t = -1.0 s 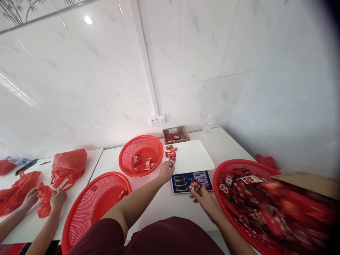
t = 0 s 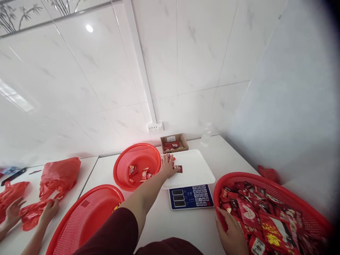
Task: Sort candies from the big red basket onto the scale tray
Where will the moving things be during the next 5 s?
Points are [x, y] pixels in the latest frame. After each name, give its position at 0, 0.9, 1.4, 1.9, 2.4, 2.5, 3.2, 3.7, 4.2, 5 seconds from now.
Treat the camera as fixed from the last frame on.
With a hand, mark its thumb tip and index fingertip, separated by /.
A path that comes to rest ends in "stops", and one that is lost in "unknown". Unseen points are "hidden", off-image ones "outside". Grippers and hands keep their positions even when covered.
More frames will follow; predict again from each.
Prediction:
small orange-red candy: [175, 169] [183, 168] stops
red candy packet: [170, 160] [175, 163] [174, 167] stops
small orange-red candy: hidden hidden hidden hidden [250, 206] [231, 206] [199, 226] [195, 221] [200, 216] [217, 218]
slim pink and white candy: hidden hidden hidden hidden [251, 202] [236, 204] [189, 216] [188, 212] [189, 213] [221, 217]
left hand: [180, 168]/[174, 156] [183, 180]/[183, 170] [175, 200]/[173, 187] [181, 203]/[179, 189] [185, 206]/[185, 195] [191, 211]/[190, 199] [199, 232]/[195, 221] [196, 229]/[192, 217] [196, 220]/[194, 220] [183, 211]/[183, 205]
right hand: [217, 217]/[215, 210] [219, 215]/[217, 208] [230, 217]/[227, 202] [242, 217]/[235, 207] [249, 208]/[246, 205] [235, 205]/[233, 202] [197, 228]/[192, 213] [198, 227]/[192, 210] [199, 218]/[197, 205] [214, 213]/[214, 207]

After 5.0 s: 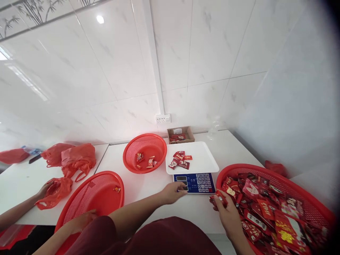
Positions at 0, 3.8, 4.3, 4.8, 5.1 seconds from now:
small orange-red candy: [217, 200] [226, 204] stops
right hand: [215, 195]/[216, 191] [221, 200]/[224, 198] stops

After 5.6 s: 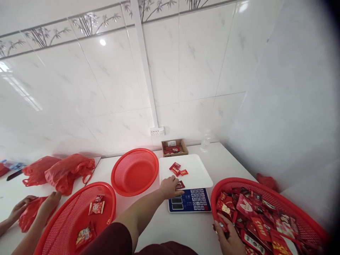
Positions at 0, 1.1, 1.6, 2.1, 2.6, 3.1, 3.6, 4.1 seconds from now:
dark red candy packet: [180, 185] [136, 173] stops
small orange-red candy: [183, 172] [183, 172] [181, 174] [159, 178] [137, 183] stops
small orange-red candy: [221, 227] [221, 225] [220, 225] [221, 226] [214, 223] [187, 221] [170, 167] [170, 167]
slim pink and white candy: hidden hidden hidden hidden hidden [188, 215] [179, 166] [179, 166]
left hand: [184, 191]/[178, 183] [184, 174]/[178, 163] [181, 178]/[179, 174] [152, 165]/[151, 167] [184, 204]/[183, 196] [191, 208]/[192, 211] [169, 170]/[170, 172] [173, 189]/[176, 190]
right hand: [215, 220]/[218, 216] [215, 220]/[217, 216] [216, 219]/[217, 216] [215, 220]/[217, 217] [211, 216]/[212, 209] [187, 235]/[185, 209] [255, 232]/[263, 222] [292, 239]/[287, 233]

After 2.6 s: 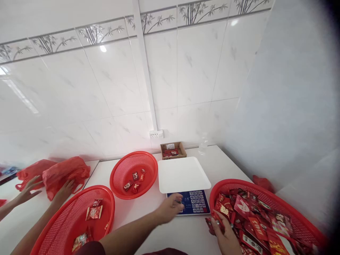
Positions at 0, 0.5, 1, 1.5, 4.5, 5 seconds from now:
small orange-red candy: [214, 225] [186, 223] [169, 169] stops
slim pink and white candy: hidden [187, 216] [177, 167] stops
white snack packet with red lettering: hidden hidden hidden [275, 234] [232, 230] [220, 235]
left hand: [184, 206]/[183, 198] [190, 210]/[192, 213] [169, 173]/[170, 174] [173, 191]/[175, 192] [177, 178]/[177, 168] [173, 177]/[174, 170]
right hand: [210, 217]/[211, 211] [187, 236]/[185, 211] [253, 233]/[260, 223] [288, 238]/[283, 233] [239, 230]/[237, 232] unknown

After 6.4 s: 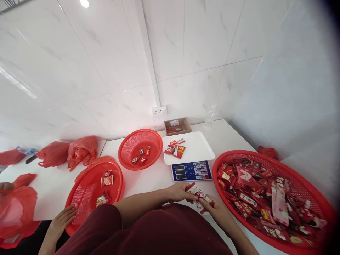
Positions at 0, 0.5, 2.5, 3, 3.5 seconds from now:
white snack packet with red lettering: [199, 196] [200, 193] [189, 154] stops
right hand: [199, 198]/[197, 203] [199, 196]/[200, 201] [228, 196]/[226, 195] stops

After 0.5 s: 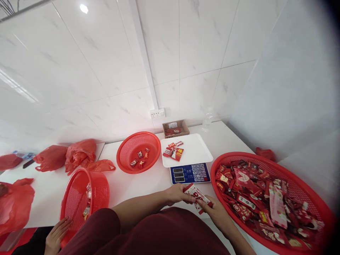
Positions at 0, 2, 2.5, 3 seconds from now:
white snack packet with red lettering: [198, 197] [187, 156] stops
right hand: [197, 199]/[198, 205] [226, 199]/[224, 198] stops

